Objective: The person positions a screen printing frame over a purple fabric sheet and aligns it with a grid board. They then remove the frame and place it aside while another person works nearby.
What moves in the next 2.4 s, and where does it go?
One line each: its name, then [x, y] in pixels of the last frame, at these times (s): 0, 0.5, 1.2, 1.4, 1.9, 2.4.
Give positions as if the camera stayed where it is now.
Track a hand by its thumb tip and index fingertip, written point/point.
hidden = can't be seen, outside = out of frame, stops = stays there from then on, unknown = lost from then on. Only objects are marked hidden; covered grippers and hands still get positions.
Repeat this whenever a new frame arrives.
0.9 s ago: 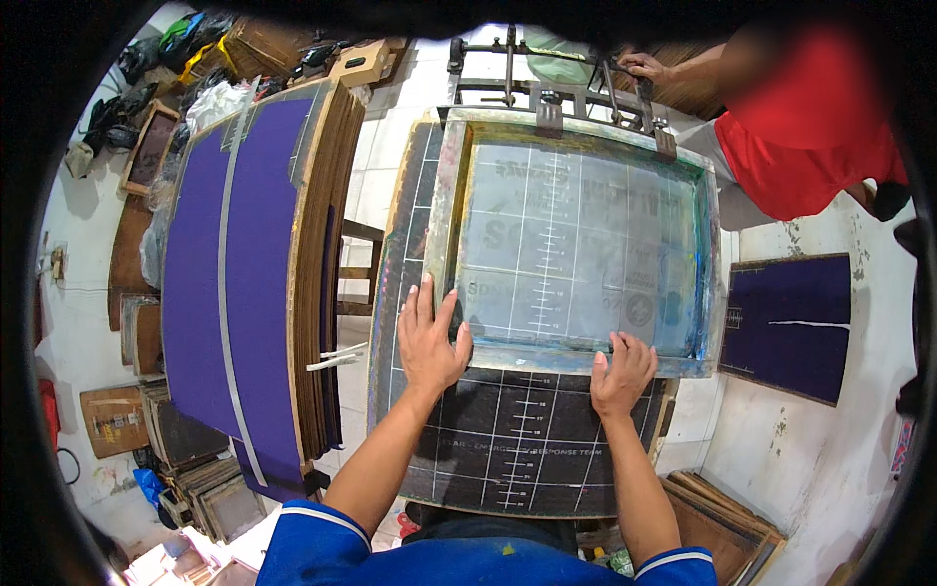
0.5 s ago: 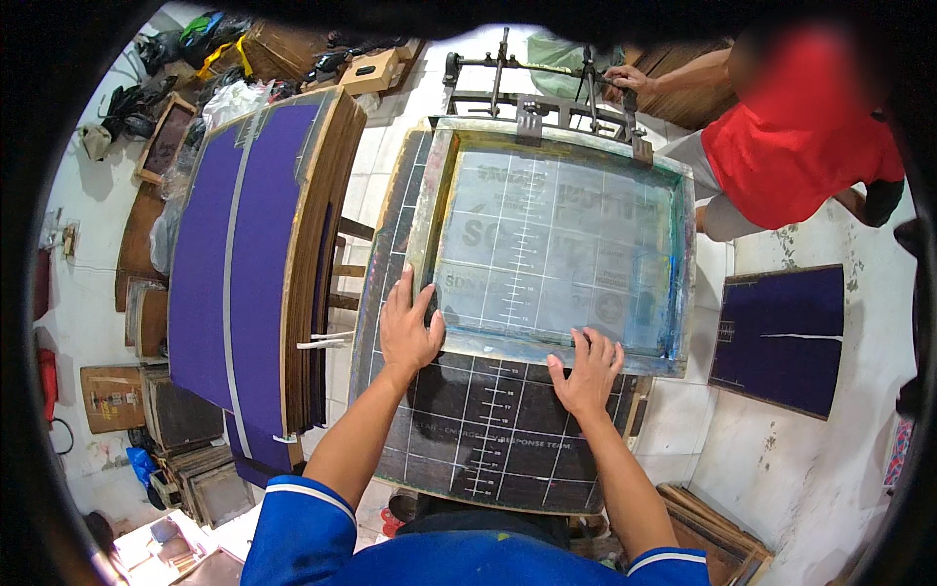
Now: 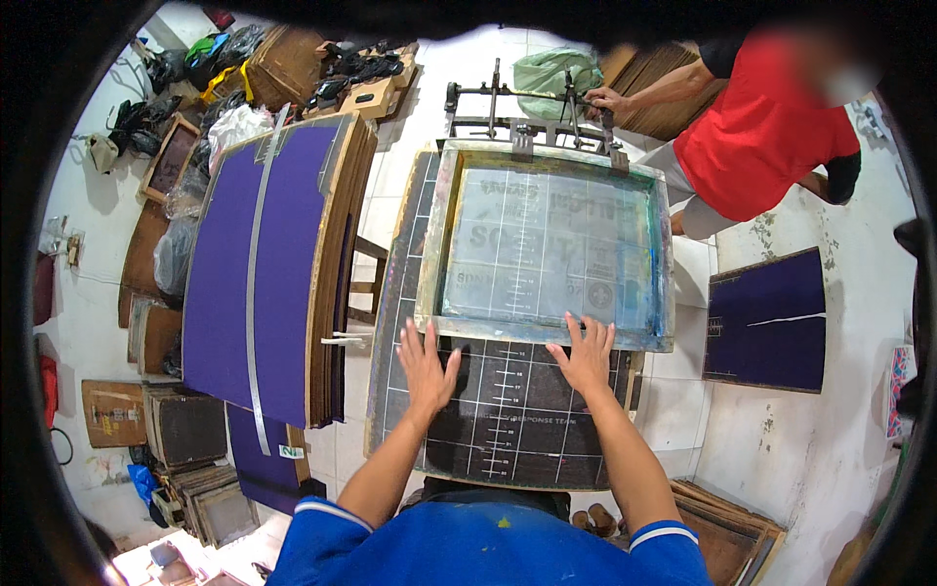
long metal ruler: [252, 256] [252, 256] [263, 268] [269, 261] [229, 303] [405, 426]
left hand: [455, 353]/[427, 321] [347, 369]/[330, 351] [263, 400]/[246, 405] [280, 406]/[267, 414] [272, 444]/[284, 458] [283, 559]/[263, 550]
right hand: [549, 347]/[571, 316] [555, 346]/[577, 312] [562, 343]/[584, 311] [562, 343]/[587, 311] [539, 350]/[558, 317] [643, 280]/[573, 274]

